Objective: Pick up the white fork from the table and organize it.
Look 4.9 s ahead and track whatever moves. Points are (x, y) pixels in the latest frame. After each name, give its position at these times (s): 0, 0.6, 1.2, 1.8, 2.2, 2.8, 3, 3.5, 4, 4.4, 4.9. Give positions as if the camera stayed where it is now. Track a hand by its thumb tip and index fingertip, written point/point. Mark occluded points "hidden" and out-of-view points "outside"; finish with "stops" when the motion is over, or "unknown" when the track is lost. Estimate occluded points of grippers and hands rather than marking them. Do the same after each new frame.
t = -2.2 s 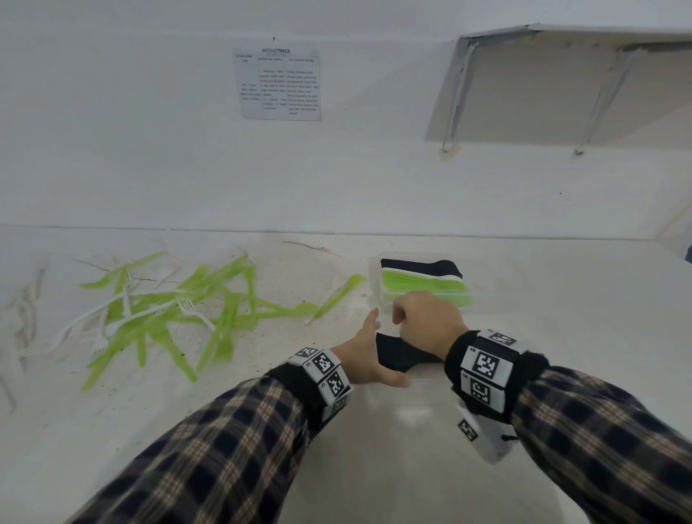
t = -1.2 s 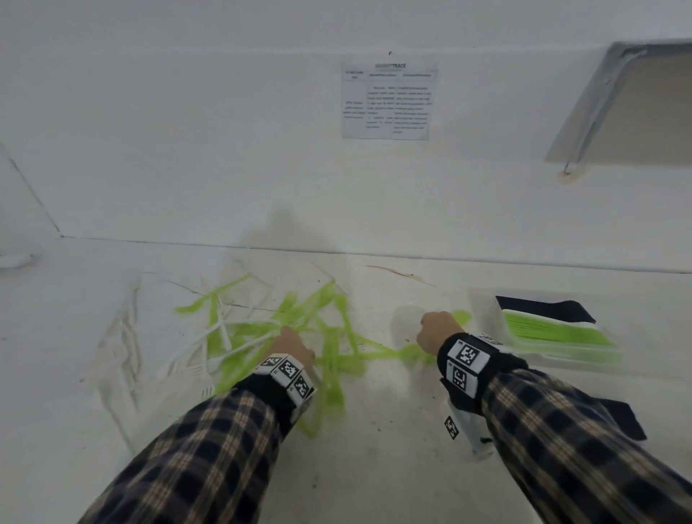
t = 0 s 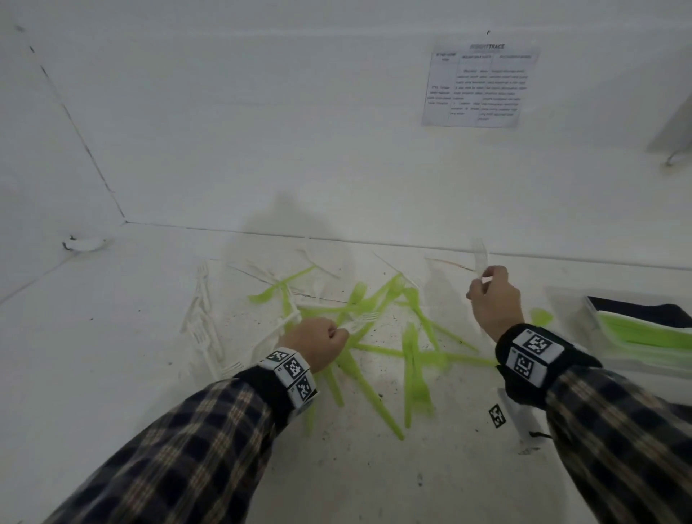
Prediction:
white plastic fork: (482, 270) (420, 299) (385, 303) (317, 337) (359, 336) (336, 315) (310, 349) (313, 328) (357, 280) (322, 276) (314, 290)
left hand: (338, 329)/(324, 341) (321, 324)/(317, 325) (317, 336)/(324, 332) (259, 324)/(252, 321) (274, 326)/(268, 328) (248, 305)/(245, 314) (248, 317)/(244, 325) (261, 325)/(248, 321) (273, 323)/(260, 323) (238, 308)/(240, 313) (252, 295)/(249, 304)
right hand: (479, 279)/(483, 276) (425, 305)/(423, 301) (383, 307)/(386, 317) (318, 345)/(328, 348) (367, 341)/(369, 349) (330, 317)/(327, 322) (326, 339)/(302, 348) (304, 332)/(303, 324) (356, 283)/(355, 289) (321, 279)/(325, 285) (311, 293)/(322, 302)

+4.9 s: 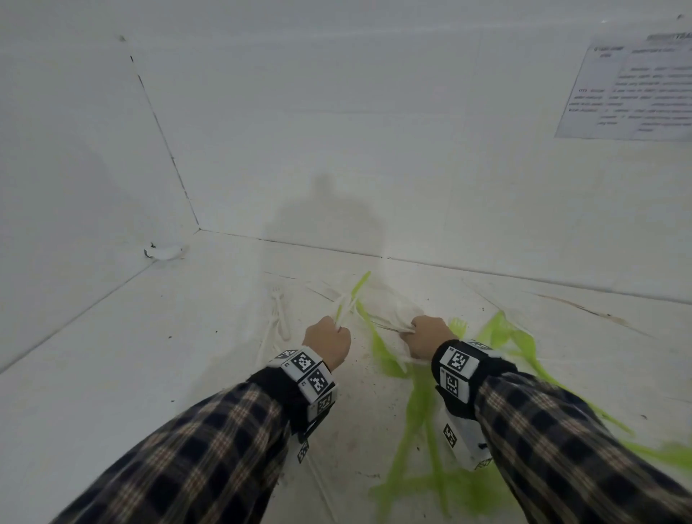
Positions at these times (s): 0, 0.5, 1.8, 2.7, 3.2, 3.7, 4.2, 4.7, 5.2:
bunch of white plastic forks: (339, 317) (349, 318) (383, 406) (393, 367) (411, 373) (439, 364) (445, 351) (443, 367) (441, 369)
white plastic fork: (407, 326) (420, 311) (418, 372) (435, 356) (442, 357) hidden hidden hidden hidden
left hand: (339, 329)/(336, 339) (349, 331)/(345, 340) (393, 376)/(403, 393) (392, 341)/(400, 347) (406, 347)/(399, 343) (434, 352)/(441, 350) (436, 349)/(425, 336) (434, 354)/(437, 352) (440, 365)/(442, 356)
right hand: (403, 330)/(415, 341) (414, 316)/(418, 314) (411, 381)/(407, 367) (415, 367)/(420, 382) (423, 362)/(421, 375) (438, 354)/(435, 360) (442, 362)/(445, 361) (447, 361)/(444, 365) (447, 361)/(444, 356)

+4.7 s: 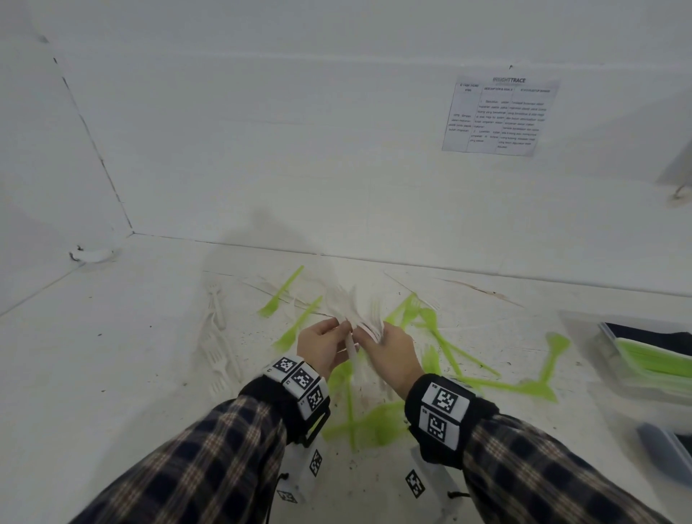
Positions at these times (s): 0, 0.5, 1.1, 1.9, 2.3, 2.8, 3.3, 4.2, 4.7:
bunch of white plastic forks: (355, 335) (354, 336) (339, 338) (319, 346) (317, 345) (318, 335) (322, 327) stops
left hand: (349, 325)/(352, 324) (352, 333)/(355, 326) (333, 327)/(335, 320) (318, 341)/(322, 334) (316, 337)/(318, 331) (313, 332)/(316, 328) (319, 317)/(325, 311) (324, 318)/(332, 315) (324, 320)/(329, 314)
right hand: (356, 328)/(354, 332) (357, 328)/(355, 325) (341, 328)/(337, 322) (319, 335)/(319, 330) (317, 334)/(317, 334) (312, 331)/(322, 335) (324, 318)/(326, 322) (335, 320)/(333, 312) (335, 317)/(331, 305)

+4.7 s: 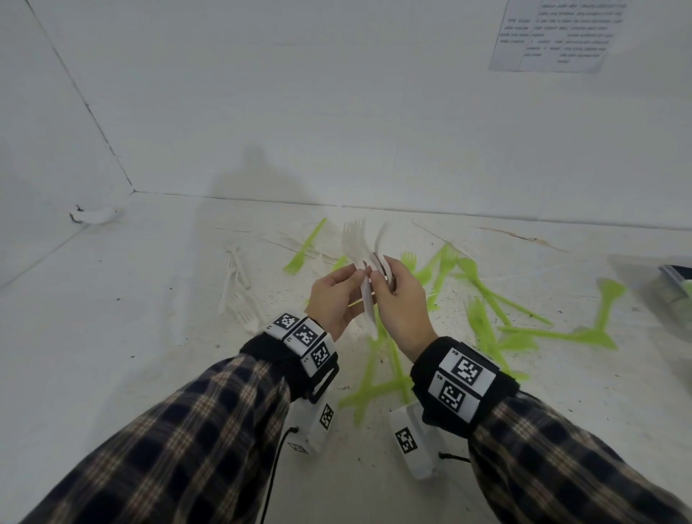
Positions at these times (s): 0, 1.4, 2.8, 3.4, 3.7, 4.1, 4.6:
bunch of white plastic forks: (365, 281) (359, 277) (241, 288) (197, 302) (193, 309) (196, 317) (178, 314)
white plastic fork: hidden hidden hidden (306, 259) (310, 263) (318, 238) (271, 334)
left hand: (364, 274)/(366, 267) (361, 274)/(367, 264) (240, 269)/(250, 270) (193, 285)/(206, 282) (190, 293)/(202, 289) (189, 298)/(202, 297) (174, 301)/(184, 297)
right hand: (377, 269)/(371, 256) (366, 268)/(369, 259) (319, 289)/(329, 287) (316, 292)/(326, 286) (311, 276)/(319, 286) (313, 241)/(316, 249) (258, 378)/(277, 355)

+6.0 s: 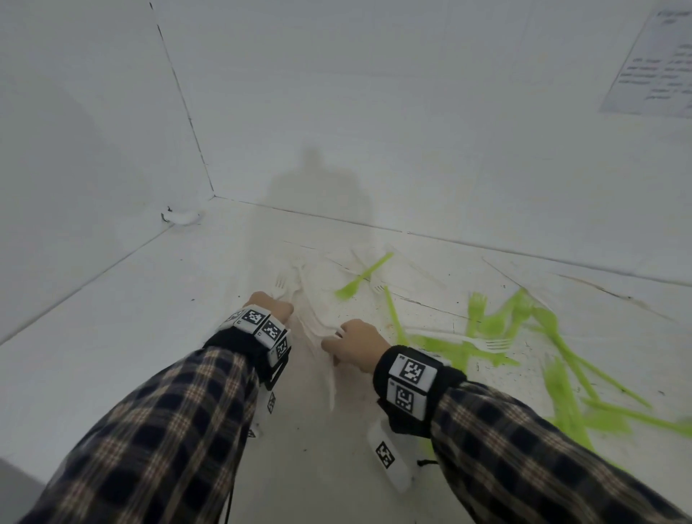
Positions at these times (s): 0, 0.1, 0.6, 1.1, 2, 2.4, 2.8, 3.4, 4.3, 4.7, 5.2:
bunch of white plastic forks: (278, 303) (274, 304) (291, 322) (381, 328) (361, 333) (327, 318) (310, 319) (305, 320) stops
white plastic fork: (337, 332) (344, 331) (366, 316) (424, 320) (383, 321) (350, 308) (338, 313) (338, 306) (331, 307) (330, 313) hidden
white plastic fork: (331, 373) (349, 361) (376, 362) hidden hidden hidden hidden hidden hidden hidden hidden
left hand: (286, 312)/(276, 317) (282, 311)/(276, 318) (298, 314)/(300, 322) (389, 328)/(393, 332) (358, 314)/(373, 311) (326, 297)/(340, 295) (314, 303)/(327, 302) (307, 310)/(320, 300) (309, 308)/(315, 300) (311, 310)/(312, 301) (308, 310)/(314, 306)
right hand: (324, 339)/(339, 347) (332, 332)/(343, 341) (350, 318)/(358, 318) (399, 317)/(408, 321) (365, 316)/(369, 320) (332, 302)/(341, 314) (321, 303)/(318, 297) (316, 305)/(315, 294) (308, 300)/(309, 313) (323, 307)/(307, 304) (313, 303)/(308, 296)

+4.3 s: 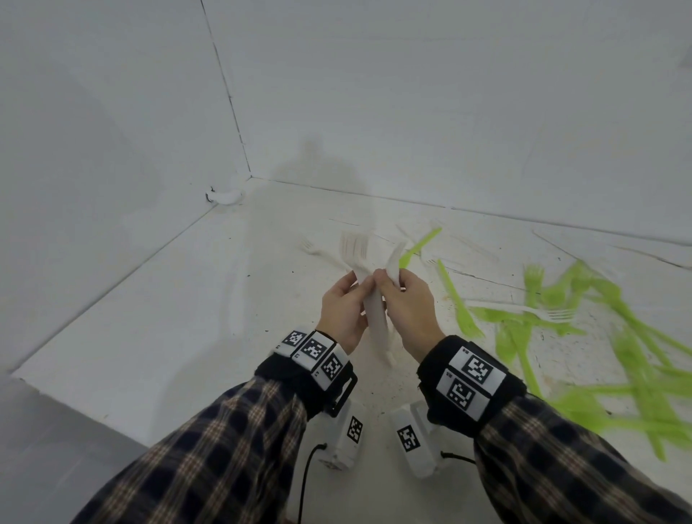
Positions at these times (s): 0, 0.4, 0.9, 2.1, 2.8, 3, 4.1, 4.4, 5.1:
bunch of white plastic forks: (371, 292) (369, 292) (369, 294) (329, 280) (326, 277) (325, 276) (392, 290) (426, 297) (497, 314)
white plastic fork: (384, 351) (384, 351) (384, 351) (370, 319) (341, 254) (341, 257) (429, 296) (472, 302) hidden
white plastic fork: (327, 256) (327, 256) (327, 256) (327, 256) (341, 261) (345, 263) (420, 292) (455, 294) hidden
left hand: (375, 278)/(379, 272) (377, 281)/(377, 272) (374, 281)/(379, 277) (338, 267)/(340, 262) (334, 270)/(337, 262) (333, 272)/(336, 265) (404, 272)/(406, 269) (436, 285)/(439, 277) (510, 298)/(514, 287)
right hand: (376, 271)/(375, 283) (389, 277)/(371, 275) (379, 274)/(372, 267) (363, 310)/(371, 305) (340, 263)/(337, 251) (341, 269)/(347, 266) (408, 292)/(412, 296) (447, 279)/(445, 279) (516, 292)/(491, 289)

